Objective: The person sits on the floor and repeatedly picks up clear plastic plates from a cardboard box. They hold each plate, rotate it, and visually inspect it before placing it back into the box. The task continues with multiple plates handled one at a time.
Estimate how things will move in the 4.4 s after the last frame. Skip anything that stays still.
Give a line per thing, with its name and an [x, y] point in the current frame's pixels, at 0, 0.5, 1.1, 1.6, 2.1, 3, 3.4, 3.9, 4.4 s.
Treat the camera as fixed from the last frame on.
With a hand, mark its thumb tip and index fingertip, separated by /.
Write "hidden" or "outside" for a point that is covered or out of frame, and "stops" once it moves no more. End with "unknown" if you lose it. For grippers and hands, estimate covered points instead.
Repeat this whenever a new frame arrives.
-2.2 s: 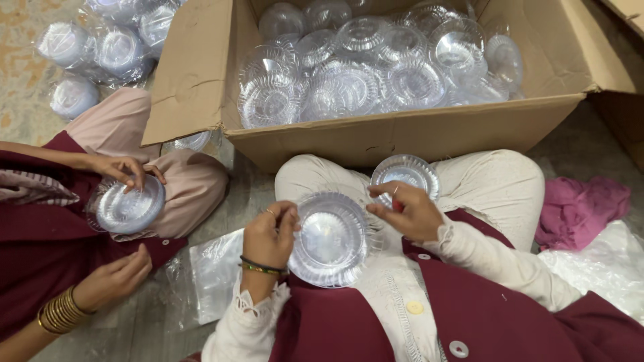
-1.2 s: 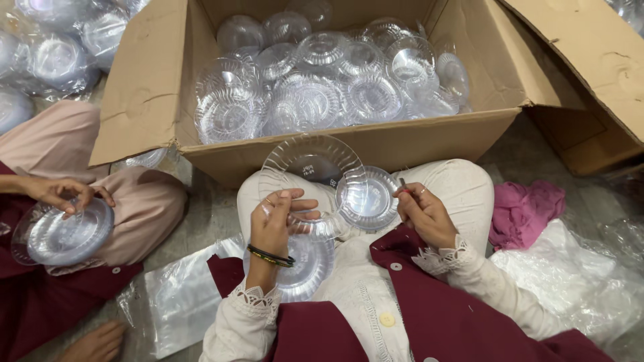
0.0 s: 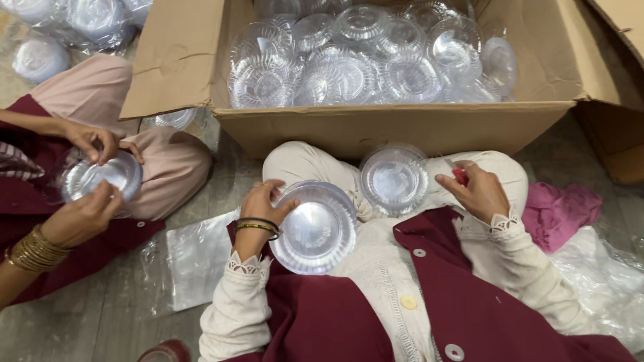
red cutter knife: [459, 174] [375, 184] [415, 166] [444, 169] [454, 165] [407, 177] [406, 191] [449, 172] [394, 182]
clear plastic plate: [313, 226] [318, 203] [337, 165] [373, 149] [394, 183] [394, 183] [394, 183] [394, 183] hidden
clear plastic plate: hidden hidden hidden hidden [306, 229] [326, 165] [343, 166] [386, 157] [394, 183]
left hand: [295, 198]/[281, 184] [274, 171]/[272, 175] [308, 162]/[325, 167] [289, 170]/[290, 159] [266, 193]/[263, 190] [297, 172]/[305, 175] [306, 175]/[319, 172] [301, 188]/[293, 175] [265, 181]/[260, 182]
right hand: [440, 177]/[454, 177] [355, 189]/[355, 189] [394, 145]/[386, 150] [422, 159]/[420, 162] [436, 165]/[443, 160] [414, 153]/[389, 154] [391, 179]/[388, 180] [426, 167]/[425, 167] [379, 188]/[382, 176]

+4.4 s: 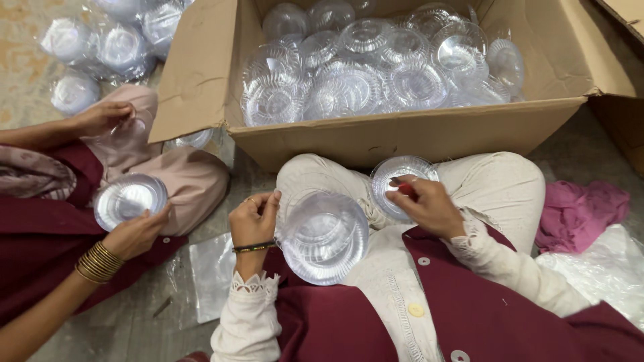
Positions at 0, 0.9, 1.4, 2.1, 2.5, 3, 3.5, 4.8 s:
red cutter knife: [404, 188] [473, 167] [445, 190] [403, 186] [413, 194] [446, 28] [380, 160] [455, 179]
clear plastic plate: [323, 232] [395, 145] [367, 186] [404, 187] stops
clear plastic plate: hidden hidden hidden [325, 229] [351, 213] [374, 10] hidden hidden
clear plastic plate: hidden hidden hidden hidden hidden hidden [326, 239] [391, 150]
left hand: [278, 194]/[274, 194] [293, 208]/[285, 211] [318, 193]/[330, 188] [285, 197]/[285, 198] [299, 184]/[314, 190] [292, 213]/[276, 200] [294, 213]/[290, 214] [298, 219]/[285, 206]
right hand: [390, 195]/[393, 182] [452, 151]/[452, 151] [422, 183]/[419, 182] [386, 191]/[384, 181] [388, 184]/[384, 190] [420, 26]/[413, 23] [359, 165]/[360, 163] [435, 158]/[434, 163]

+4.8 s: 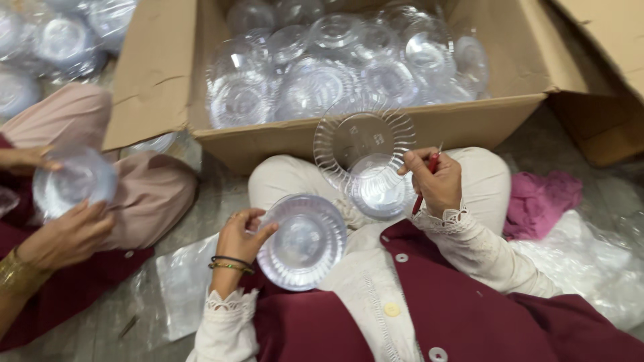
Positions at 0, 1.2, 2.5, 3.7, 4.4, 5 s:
red cutter knife: [428, 176] [391, 185] [381, 184] [406, 173] [412, 180] [384, 178]
clear plastic plate: [364, 149] [377, 186] hidden hidden hidden hidden
clear plastic plate: [301, 242] [303, 242] [376, 184] hidden hidden hidden
clear plastic plate: hidden hidden [298, 228] [378, 186] [378, 186] hidden
clear plastic plate: hidden hidden hidden [281, 208] [353, 167] [327, 209]
left hand: [273, 223]/[259, 210] [280, 210]/[278, 215] [255, 204]/[250, 205] [245, 196]/[244, 198] [258, 208]/[257, 210] [289, 195]/[288, 189]
right hand: [408, 156]/[407, 161] [377, 188]/[383, 180] [365, 190]/[368, 184] [388, 174]/[389, 167] [395, 159]/[398, 163] [360, 179]/[359, 179]

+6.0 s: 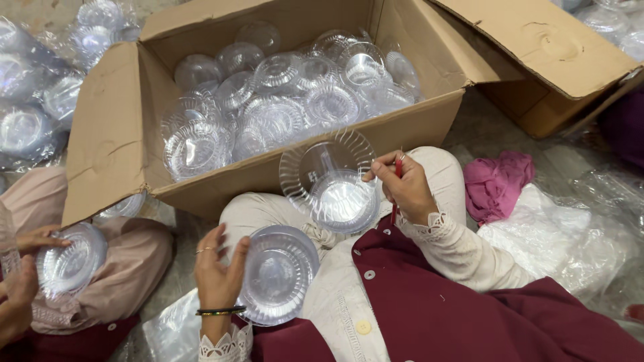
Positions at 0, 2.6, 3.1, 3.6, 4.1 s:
red cutter knife: [397, 179] hidden hidden [353, 184] hidden
clear plastic plate: [328, 180] hidden hidden [304, 180] [300, 190]

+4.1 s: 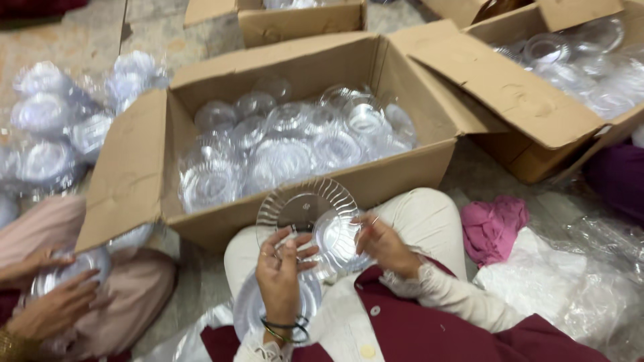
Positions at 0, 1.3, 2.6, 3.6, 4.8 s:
red cutter knife: hidden [376, 244] [360, 252] [359, 234] hidden
clear plastic plate: [307, 225] [320, 260] [305, 256] [299, 241] [277, 243]
left hand: [292, 242]/[289, 229] [294, 265]/[298, 256] [282, 271]/[283, 263] [287, 260]/[287, 249] [288, 265]/[282, 258]
right hand: [365, 224]/[354, 221] [379, 280]/[380, 248] [350, 291]/[358, 257] [347, 271]/[361, 237] [332, 281]/[343, 262]

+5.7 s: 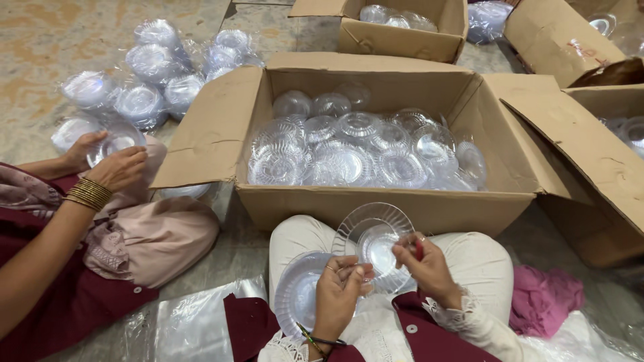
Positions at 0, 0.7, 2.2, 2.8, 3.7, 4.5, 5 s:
red cutter knife: [418, 249] [436, 244] [419, 255] [392, 240] [355, 255] stops
clear plastic plate: [374, 248] [389, 253] stops
clear plastic plate: hidden [314, 298] [364, 264] [328, 264] [303, 270] [299, 260] [299, 260]
left hand: [357, 267]/[355, 260] [310, 278]/[296, 257] [316, 255]/[330, 255] [299, 258]/[306, 248] [272, 262]/[280, 255] [267, 257]/[272, 250] [267, 259]/[273, 250]
right hand: [398, 252]/[399, 249] [422, 247]/[434, 235] [403, 253]/[394, 252] [397, 231]/[378, 231] [358, 287]/[361, 260] [346, 285]/[353, 258] [348, 285]/[351, 257]

